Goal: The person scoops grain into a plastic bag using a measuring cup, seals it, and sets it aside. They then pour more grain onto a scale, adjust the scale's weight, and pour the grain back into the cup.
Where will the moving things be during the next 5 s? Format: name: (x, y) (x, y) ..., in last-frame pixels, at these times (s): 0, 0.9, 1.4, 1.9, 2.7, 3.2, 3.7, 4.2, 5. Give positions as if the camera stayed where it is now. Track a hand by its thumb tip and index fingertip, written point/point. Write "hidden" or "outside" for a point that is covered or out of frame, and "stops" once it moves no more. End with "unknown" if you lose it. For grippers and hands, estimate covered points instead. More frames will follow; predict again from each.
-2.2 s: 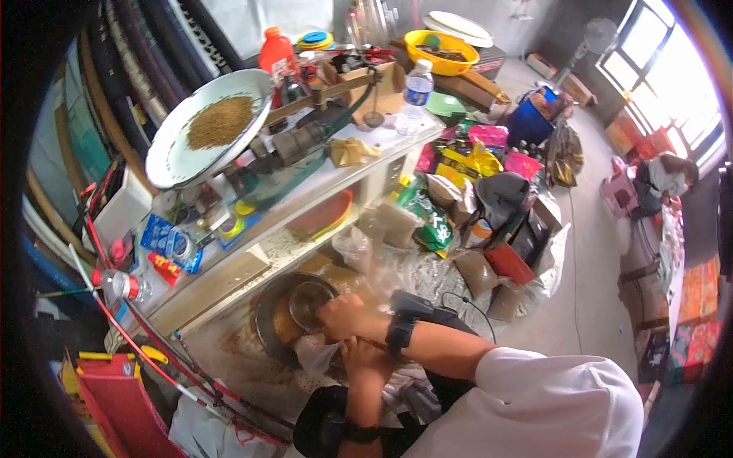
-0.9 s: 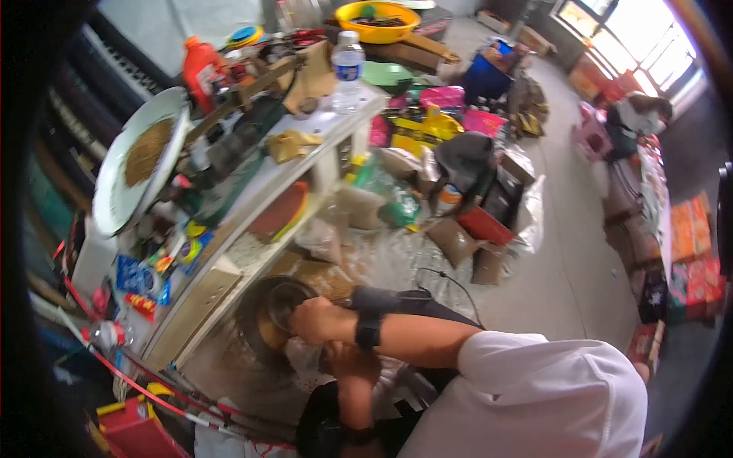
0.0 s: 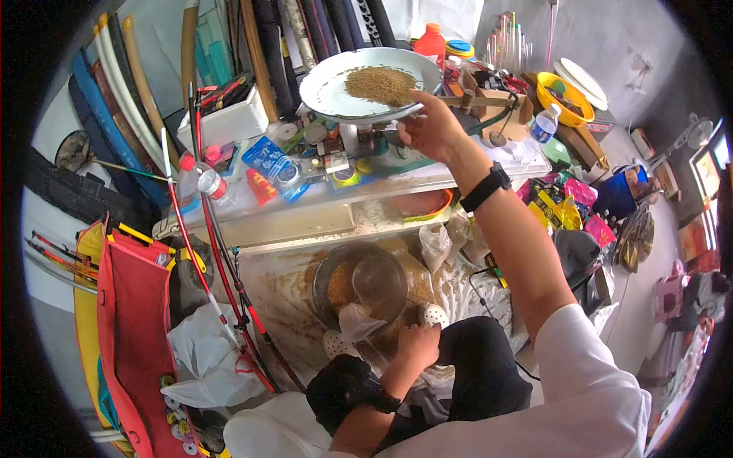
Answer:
white enamel scale pan: (370, 85) (441, 232) (374, 248) (344, 239) (363, 231) (366, 220) (359, 218) (357, 223) (369, 213)
clear measuring cup with handle: (378, 283) (378, 283) hidden hidden hidden (340, 289) (279, 293) (322, 303) (344, 294)
left hand: (431, 341)/(433, 333) (426, 344)/(428, 344) (397, 338)/(399, 327) (354, 332)/(355, 324) (398, 291)/(398, 287) (361, 297)/(362, 296) (303, 331)/(309, 329) (346, 348)/(349, 346) (356, 334)/(359, 338)
right hand: (412, 88)/(404, 105) (496, 287)/(484, 263) (427, 289)/(416, 275) (396, 272)/(389, 260) (412, 262)/(402, 250) (410, 261)/(401, 250) (409, 264)/(399, 249) (404, 273)/(396, 256) (409, 266)/(402, 249)

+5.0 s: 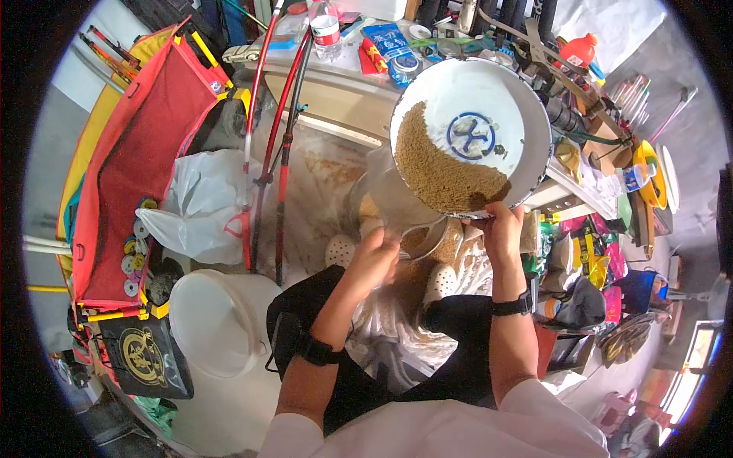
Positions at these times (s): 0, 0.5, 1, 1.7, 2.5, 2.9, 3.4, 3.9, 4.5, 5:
white enamel scale pan: (471, 137) (473, 134) (473, 131) (472, 128) (469, 128) (465, 128) (451, 137) (441, 139) (569, 85) (560, 33)
clear measuring cup with handle: (403, 197) (409, 201) (411, 200) (413, 199) (414, 197) (417, 197) (416, 197) (417, 200) (422, 192) (429, 194)
left hand: (397, 242)/(397, 248) (402, 244)/(399, 251) (403, 245)/(400, 252) (403, 245)/(401, 251) (401, 245)/(402, 248) (402, 246)/(403, 249) (403, 244)/(402, 252) (400, 247)/(399, 250) (405, 251)/(404, 251) (411, 249)/(412, 249)
right hand: (491, 204)/(492, 185) (492, 204)/(495, 186) (493, 204)/(498, 186) (491, 203)/(501, 185) (492, 202)/(498, 186) (493, 201)/(499, 186) (493, 199)/(495, 186) (491, 203)/(497, 182) (579, 160)/(569, 146) (587, 66)/(574, 66)

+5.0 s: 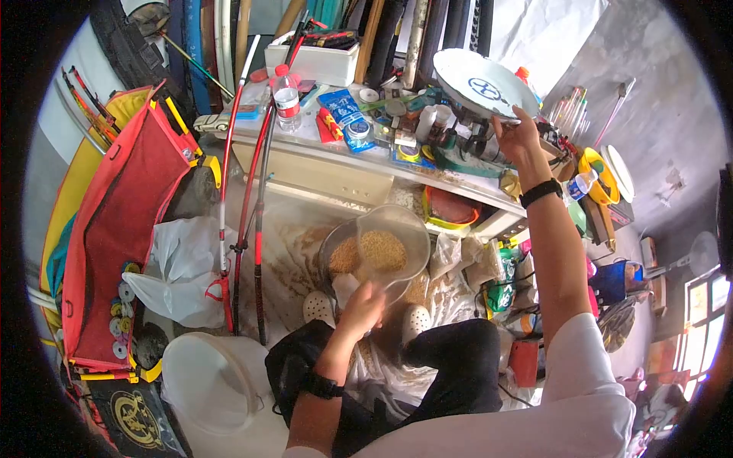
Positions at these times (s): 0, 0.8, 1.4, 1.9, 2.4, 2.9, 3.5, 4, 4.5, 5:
clear measuring cup with handle: (391, 244) (398, 247) (418, 236) (435, 203) (444, 203) (432, 208) (418, 220) (410, 225) (407, 226) (404, 227)
clear zip bag with red seal: (345, 289) (345, 289) (345, 289) (364, 282) (364, 294) (379, 267) (366, 260) stops
left hand: (382, 293)/(383, 292) (389, 293)/(388, 297) (413, 307)/(409, 296) (360, 301)/(363, 285) (354, 286)/(353, 284) (359, 261)/(360, 266) (351, 252)/(357, 247) (353, 247)/(358, 248) (361, 246)/(361, 252) (358, 239)/(358, 243)
right hand: (514, 105)/(504, 107) (496, 173)/(486, 183) (417, 269)/(405, 271) (432, 248)/(420, 248) (443, 247)/(431, 247) (434, 258)/(426, 258) (428, 272)/(429, 279) (427, 275)/(427, 276) (426, 275)/(429, 272) (422, 283)/(427, 270)

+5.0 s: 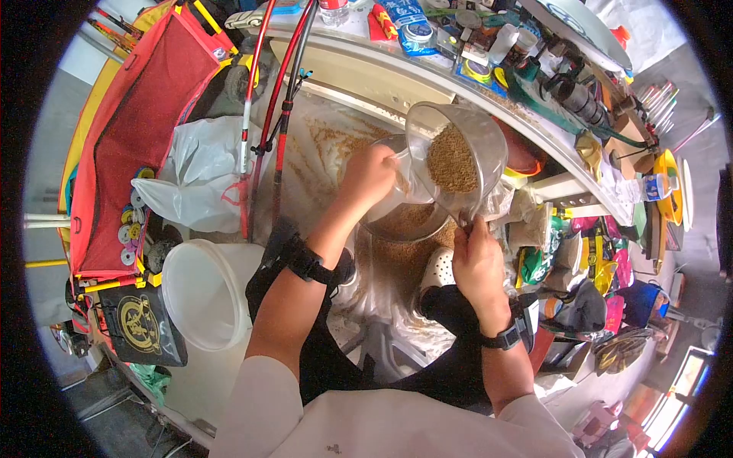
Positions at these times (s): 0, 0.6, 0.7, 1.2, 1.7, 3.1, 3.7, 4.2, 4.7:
clear measuring cup with handle: (456, 156) (451, 151) (450, 151) (435, 153) (492, 145) hidden (431, 170) hidden hidden
clear zip bag with red seal: (397, 189) (401, 188) (401, 188) (397, 190) (412, 178) (402, 191) (420, 226) (442, 218) (483, 201)
left hand: (395, 158)/(394, 164) (397, 155)/(397, 160) (397, 155)/(398, 160) (396, 158)/(396, 163) (393, 157)/(393, 163) (383, 174)/(388, 173) (406, 186)/(415, 191) (420, 189)/(431, 179) (457, 211)/(457, 188)
right hand: (461, 235)/(471, 220) (455, 233)/(467, 215) (454, 232)/(467, 213) (449, 243)/(463, 204) (474, 214)/(480, 209) (408, 209)/(416, 195) (442, 213)/(440, 195) (464, 200)/(461, 188) (511, 193)/(503, 195)

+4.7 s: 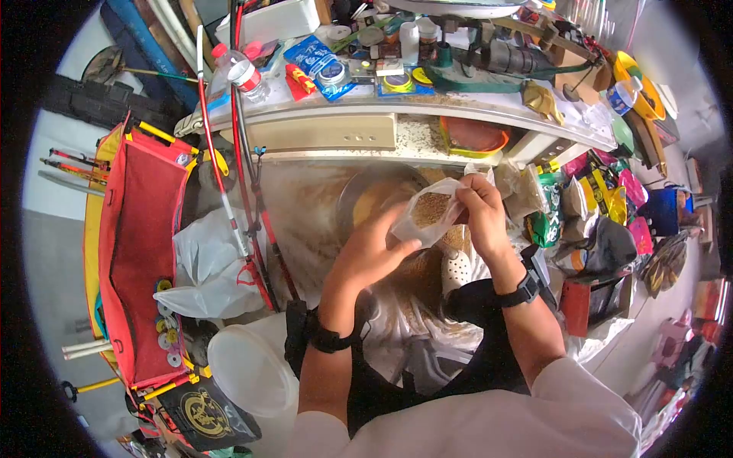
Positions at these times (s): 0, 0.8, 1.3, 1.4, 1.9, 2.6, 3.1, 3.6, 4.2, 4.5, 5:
clear zip bag with red seal: (428, 214) (420, 214) (430, 242) (418, 242) (401, 168) (377, 152) (383, 154) (398, 157) (394, 158) (384, 156) (475, 121)
left hand: (413, 231)/(406, 210) (389, 208)/(397, 215) (383, 240)/(392, 235) (370, 242)/(366, 221) (307, 224)/(315, 191) (337, 198)/(329, 178) (357, 198)/(345, 178) (363, 204)/(351, 179) (372, 203)/(361, 181) (367, 199)/(353, 180) (404, 231)/(402, 227)
right hand: (461, 189)/(455, 194) (450, 223)/(450, 190) (428, 247)/(409, 229) (421, 249)/(397, 242) (416, 222)/(425, 178) (410, 214)/(421, 171) (404, 215)/(420, 173) (406, 220)/(423, 175) (406, 219)/(421, 176) (410, 217)/(424, 177) (448, 191)/(464, 158)

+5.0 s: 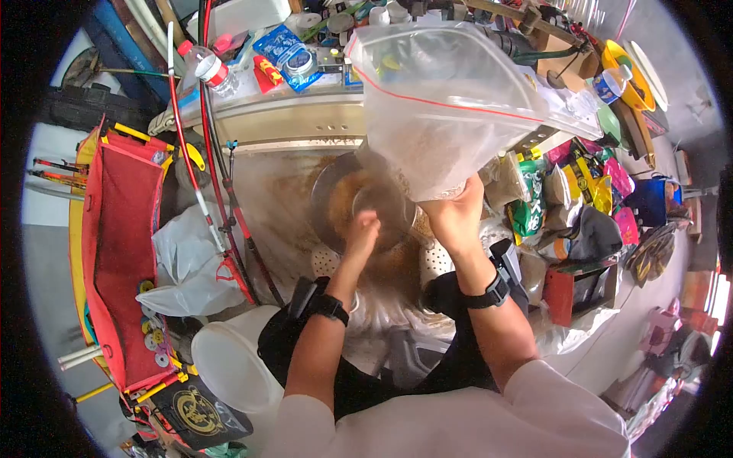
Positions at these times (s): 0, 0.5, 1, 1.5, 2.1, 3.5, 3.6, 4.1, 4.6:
clear measuring cup with handle: (380, 206) (380, 206) (352, 184) (276, 170) (321, 178) (352, 181) (351, 180) (352, 181) (343, 191)
clear zip bag with red seal: (441, 109) (482, 112) (443, 111) (377, 138) (372, 192) (384, 219) (384, 216) (382, 210) (369, 184)
left hand: (377, 223)/(375, 218) (422, 236)/(424, 231) (380, 222)/(383, 222) (279, 250)/(288, 253) (334, 254)/(331, 265) (352, 256)/(346, 266) (352, 257)/(347, 267) (352, 257)/(345, 268) (346, 253)/(341, 266)
right hand: (410, 186)/(429, 150) (431, 192)/(447, 161) (430, 181)/(442, 153) (404, 213)/(404, 169) (417, 233)/(408, 202) (413, 231)/(394, 201) (414, 226)/(396, 198) (412, 219)/(395, 200) (408, 207)/(402, 202)

